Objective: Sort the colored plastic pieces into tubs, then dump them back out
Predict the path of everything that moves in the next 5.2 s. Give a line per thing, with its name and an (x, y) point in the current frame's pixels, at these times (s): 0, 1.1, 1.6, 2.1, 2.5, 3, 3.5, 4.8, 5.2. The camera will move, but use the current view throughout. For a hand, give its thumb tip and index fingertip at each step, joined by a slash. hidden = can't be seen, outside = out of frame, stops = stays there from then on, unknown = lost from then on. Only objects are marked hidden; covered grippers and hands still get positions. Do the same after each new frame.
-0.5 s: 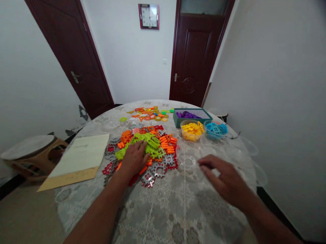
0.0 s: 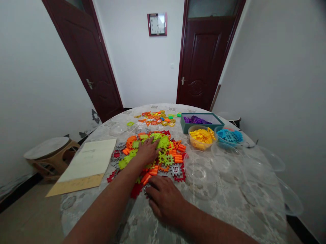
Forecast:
clear round plastic tub: (202, 138) (202, 138) (202, 138) (202, 138) (202, 138) (201, 138) (200, 138) (139, 149) (140, 140)
left hand: (160, 149)/(159, 140) (147, 164)/(149, 154) (148, 169)/(151, 160) (151, 159)/(152, 152) (148, 160)/(147, 151) (154, 167)/(156, 157) (154, 168)/(155, 157) (110, 148)/(122, 141) (124, 151)/(126, 141)
right hand: (150, 204)/(145, 194) (152, 193)/(149, 183) (156, 189)/(153, 178) (184, 158)/(179, 152) (209, 139)/(206, 137) (207, 144)/(205, 145) (204, 142)/(207, 144) unknown

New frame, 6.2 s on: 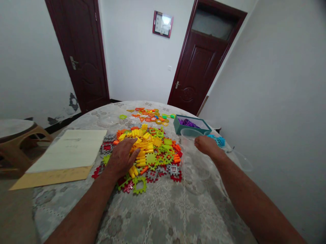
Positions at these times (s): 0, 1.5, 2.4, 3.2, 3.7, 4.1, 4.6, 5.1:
small clear plastic tub: (218, 142) (218, 142) (218, 142) (218, 142) (214, 141) (212, 141) (219, 133) (161, 136)
left hand: (138, 150)/(138, 140) (151, 144)/(147, 136) (152, 149)/(150, 142) (148, 161)/(148, 151) (144, 161)/(144, 152) (147, 162)/(146, 155) (144, 159)/(142, 150) (118, 142)/(120, 136)
right hand: (197, 144)/(196, 146) (150, 209)/(149, 210) (145, 210)/(148, 206) (227, 135)/(223, 133) (219, 149)/(218, 148) (218, 147)/(218, 148) (226, 141)/(226, 142) (173, 143)/(174, 145)

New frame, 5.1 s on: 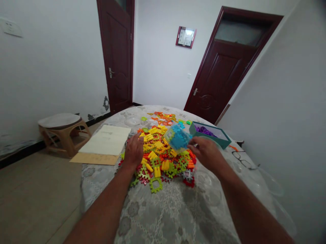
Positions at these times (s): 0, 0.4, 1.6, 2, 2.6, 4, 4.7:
small clear plastic tub: (178, 138) (157, 141) (238, 136) (234, 155) (233, 156) (232, 151) (232, 151)
pile of mixed colored plastic pieces: (158, 156) (158, 156) (158, 156) (158, 156) (158, 156) (162, 151) (161, 152)
left hand: (142, 138)/(143, 133) (140, 139)/(143, 133) (150, 148)/(153, 141) (151, 148)/(153, 140) (151, 148)/(153, 140) (168, 147)/(165, 143) (163, 156)/(162, 148)
right hand: (189, 146)/(189, 148) (165, 145)/(167, 147) (246, 146)/(246, 146) (241, 158)/(240, 159) (246, 160)/(239, 157) (160, 200)/(159, 197) (157, 199)/(158, 194)

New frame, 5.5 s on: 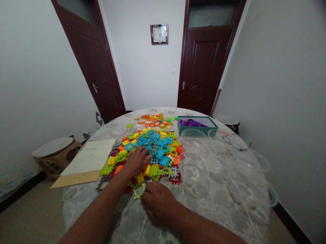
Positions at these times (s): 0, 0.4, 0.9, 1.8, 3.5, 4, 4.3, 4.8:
teal cardboard box: (197, 126) (197, 126) (197, 126) (195, 124) (128, 145) (146, 139) hidden hidden
pile of mixed colored plastic pieces: (144, 158) (136, 156) (75, 192) stops
left hand: (150, 156)/(150, 151) (149, 165)/(149, 157) (150, 165)/(150, 156) (148, 167)/(150, 157) (100, 161)/(107, 153) (121, 162)/(122, 154) (122, 164)/(124, 154) (127, 165)/(126, 155)
right hand: (145, 207)/(143, 202) (146, 209)/(147, 208) (200, 121)/(197, 118) (202, 127)/(203, 127) (119, 133)/(124, 136) (150, 131)/(145, 133) unknown

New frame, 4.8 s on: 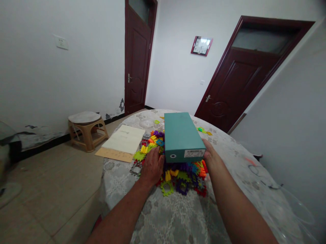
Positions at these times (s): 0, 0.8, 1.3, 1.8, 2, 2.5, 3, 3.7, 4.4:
teal cardboard box: hidden (191, 132) (213, 116) (244, 96) (232, 120) (224, 136) (220, 142) (222, 143) (225, 144)
pile of mixed colored plastic pieces: (171, 168) (171, 168) (171, 168) (171, 168) (171, 168) (171, 168) (171, 168) (171, 168) (195, 156)
left hand: (163, 157)/(161, 148) (165, 158)/(163, 149) (166, 158)/(163, 151) (166, 160)/(165, 155) (163, 162)/(165, 157) (160, 163)/(164, 158) (161, 163)/(165, 156) (164, 161)/(164, 153) (178, 157)/(174, 146)

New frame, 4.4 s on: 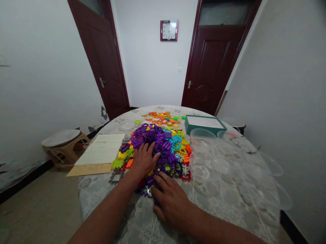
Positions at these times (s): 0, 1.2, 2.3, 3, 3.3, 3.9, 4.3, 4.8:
right hand: (153, 211)/(150, 190) (167, 181)/(159, 172) (167, 180)/(162, 170) (160, 157)/(157, 150) (163, 157)/(157, 149) (165, 182)/(161, 169) (168, 180)/(163, 175) (163, 194)/(162, 188)

